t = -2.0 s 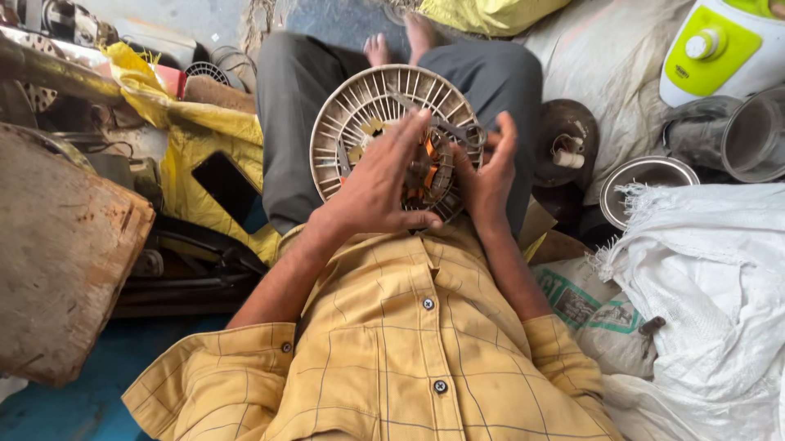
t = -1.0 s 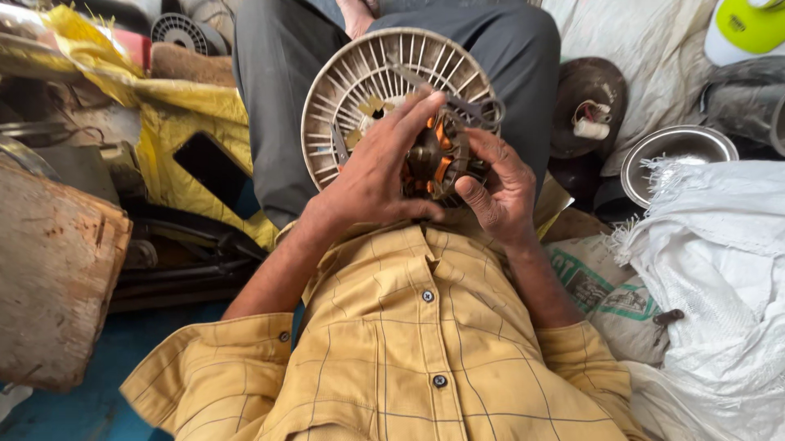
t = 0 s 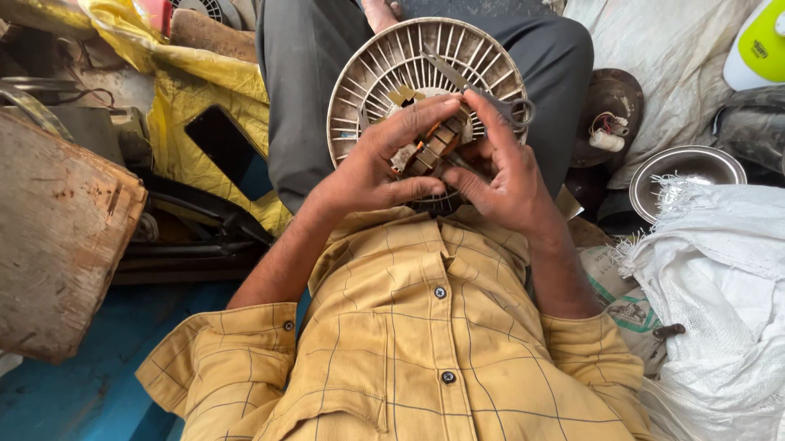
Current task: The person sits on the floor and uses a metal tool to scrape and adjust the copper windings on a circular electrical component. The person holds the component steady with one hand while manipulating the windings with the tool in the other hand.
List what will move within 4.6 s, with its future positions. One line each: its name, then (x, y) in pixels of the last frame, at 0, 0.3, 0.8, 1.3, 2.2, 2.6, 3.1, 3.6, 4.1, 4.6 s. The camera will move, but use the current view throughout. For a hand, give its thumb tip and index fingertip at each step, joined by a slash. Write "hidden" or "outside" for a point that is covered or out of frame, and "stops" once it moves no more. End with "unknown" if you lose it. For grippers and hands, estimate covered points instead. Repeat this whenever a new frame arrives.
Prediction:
round motor stator with copper windings: (437, 145) (452, 153) (447, 141) (452, 143) (455, 150) (448, 145) (453, 145) (461, 145) stops
grey-handled scissors: (476, 92) (476, 92) (476, 92) (476, 92) (399, 88) (356, 86) (349, 138) (376, 139) (386, 138) (389, 145)
left hand: (445, 197)/(457, 102) (464, 211)/(463, 121) (446, 201)/(436, 117) (432, 152)/(438, 133) (390, 9)/outside (375, 156)/(385, 122) (388, 159)/(389, 122) (416, 156)/(411, 143) (427, 156)/(419, 145) (428, 163)/(424, 154)
right hand: (444, 174)/(473, 92) (469, 180)/(472, 98) (476, 172)/(495, 95) (465, 183)/(470, 88) (469, 179)/(478, 98) (463, 174)/(469, 94) stops

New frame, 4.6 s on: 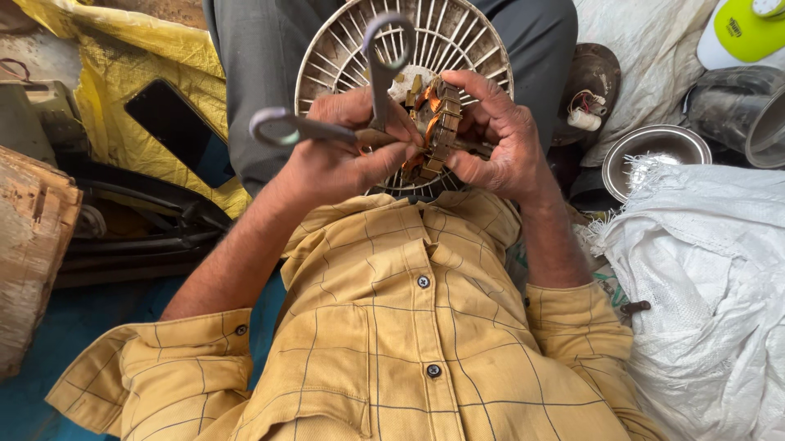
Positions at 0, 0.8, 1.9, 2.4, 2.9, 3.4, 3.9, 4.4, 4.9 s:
grey-handled scissors: (364, 130) (345, 135) (346, 123) (382, 114) (392, 111) (405, 94) (409, 81) (420, 95) (278, 86)
left hand: (407, 149)/(403, 139) (399, 156)/(389, 146) (397, 136)/(383, 135) (418, 156)/(416, 140) (424, 158)/(419, 137) (420, 147)/(415, 130) (430, 145)/(426, 121) (417, 138)/(407, 127) (324, 87)/(341, 92)
right hand: (449, 162)/(452, 75) (443, 158)/(449, 76) (440, 152)/(443, 73) (442, 157)/(446, 77) (452, 158)/(449, 76) (447, 150)/(449, 74) (448, 158)/(452, 76) (450, 147)/(455, 74) (464, 151)/(455, 71)

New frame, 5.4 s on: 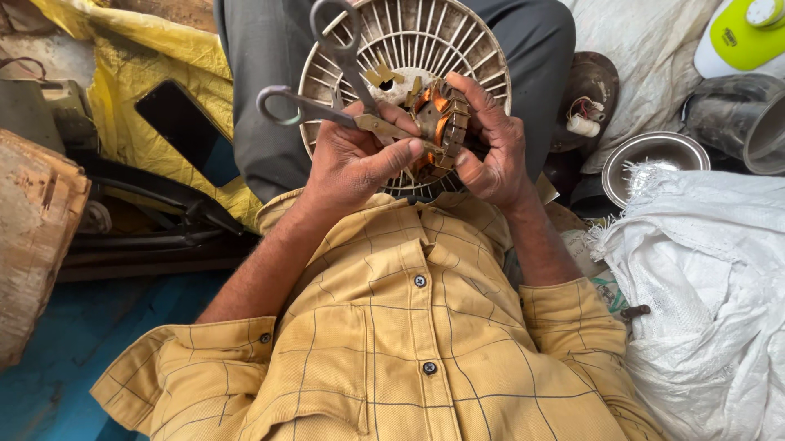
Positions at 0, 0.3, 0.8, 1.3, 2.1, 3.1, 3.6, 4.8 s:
grey-handled scissors: (361, 116) (361, 121) (383, 124) (370, 127) (332, 119) (378, 112) (321, 107) (335, 106)
left hand: (415, 149)/(411, 132) (418, 151)/(413, 138) (425, 146)/(422, 137) (418, 145)/(411, 139) (386, 136)/(378, 129) (432, 130)/(423, 122) (374, 126)/(381, 116) (382, 130)/(396, 129)
right hand: (457, 151)/(456, 76) (454, 154)/(454, 78) (444, 147)/(450, 70) (447, 144)/(447, 69) (446, 158)/(455, 76) (465, 141)/(451, 74) (463, 145)/(459, 79) (442, 150)/(442, 86)

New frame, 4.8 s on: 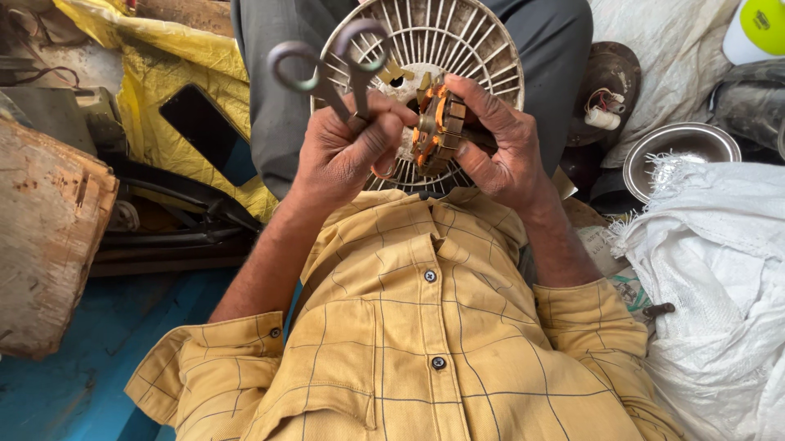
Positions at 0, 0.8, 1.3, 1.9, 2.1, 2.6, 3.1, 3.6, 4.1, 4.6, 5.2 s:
grey-handled scissors: (347, 104) (383, 104) (390, 100) (399, 92) (407, 86) (430, 103) (396, 103) (358, 101) (318, 98) (327, 116) (348, 133)
left hand: (393, 127)/(407, 125) (417, 139)/(421, 134) (419, 141)/(419, 132) (420, 140)/(417, 133) (422, 140)/(417, 133) (415, 141)/(410, 127) (429, 142)/(428, 133) (401, 96)/(417, 110) (383, 129)/(383, 117) (394, 129)/(384, 123) (416, 149)/(405, 143)

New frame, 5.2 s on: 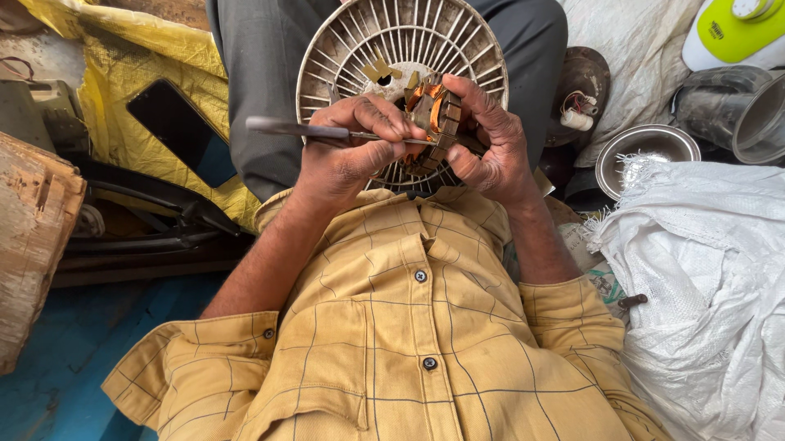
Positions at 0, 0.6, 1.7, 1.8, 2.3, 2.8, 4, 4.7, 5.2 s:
grey-handled scissors: (334, 132) (349, 116) (368, 76) (369, 70) (387, 75) (383, 71) (371, 99) (372, 104) (371, 97)
left hand: (403, 149)/(392, 142) (421, 140)/(414, 134) (417, 132)/(415, 122) (414, 132)/(411, 122) (409, 139)/(400, 123) (411, 149)/(398, 138) (400, 134)/(394, 134) (414, 141)/(413, 128) (413, 141)/(406, 132)
right hand: (451, 154)/(451, 82) (450, 155)/(449, 81) (443, 142)/(437, 88) (441, 142)/(435, 88) (435, 146)/(427, 90) (435, 150)/(428, 90) (439, 151)/(434, 92) stops

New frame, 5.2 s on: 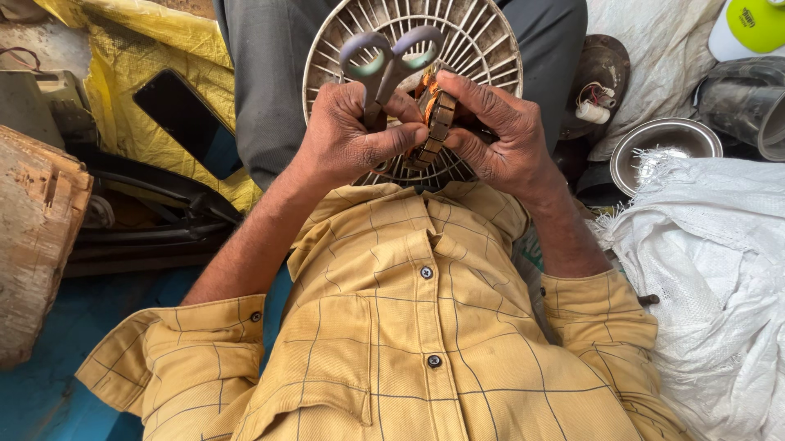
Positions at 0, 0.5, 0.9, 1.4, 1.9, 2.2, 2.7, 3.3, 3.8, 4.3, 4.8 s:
grey-handled scissors: (379, 89) (387, 81) (397, 65) (302, 57) (301, 93) (340, 110) (346, 125) (349, 120) (360, 116) stops
left hand: (422, 135)/(415, 125) (423, 129)/(416, 119) (424, 120)/(419, 109) (333, 50)/(364, 87) (378, 121)/(376, 105) (402, 138)/(394, 124) (405, 144)/(399, 131) (414, 141)/(405, 128) (422, 124)/(408, 115) (417, 127)/(407, 124) (423, 119)/(418, 113)
right hand: (446, 149)/(445, 80) (448, 141)/(449, 78) (448, 134)/(447, 79) (455, 139)/(452, 79) (455, 143)/(452, 83) (454, 143)/(449, 82) (453, 147)/(448, 85) (453, 146)/(449, 86) (449, 138)/(443, 80) (443, 139)/(444, 79) (449, 131)/(445, 77)

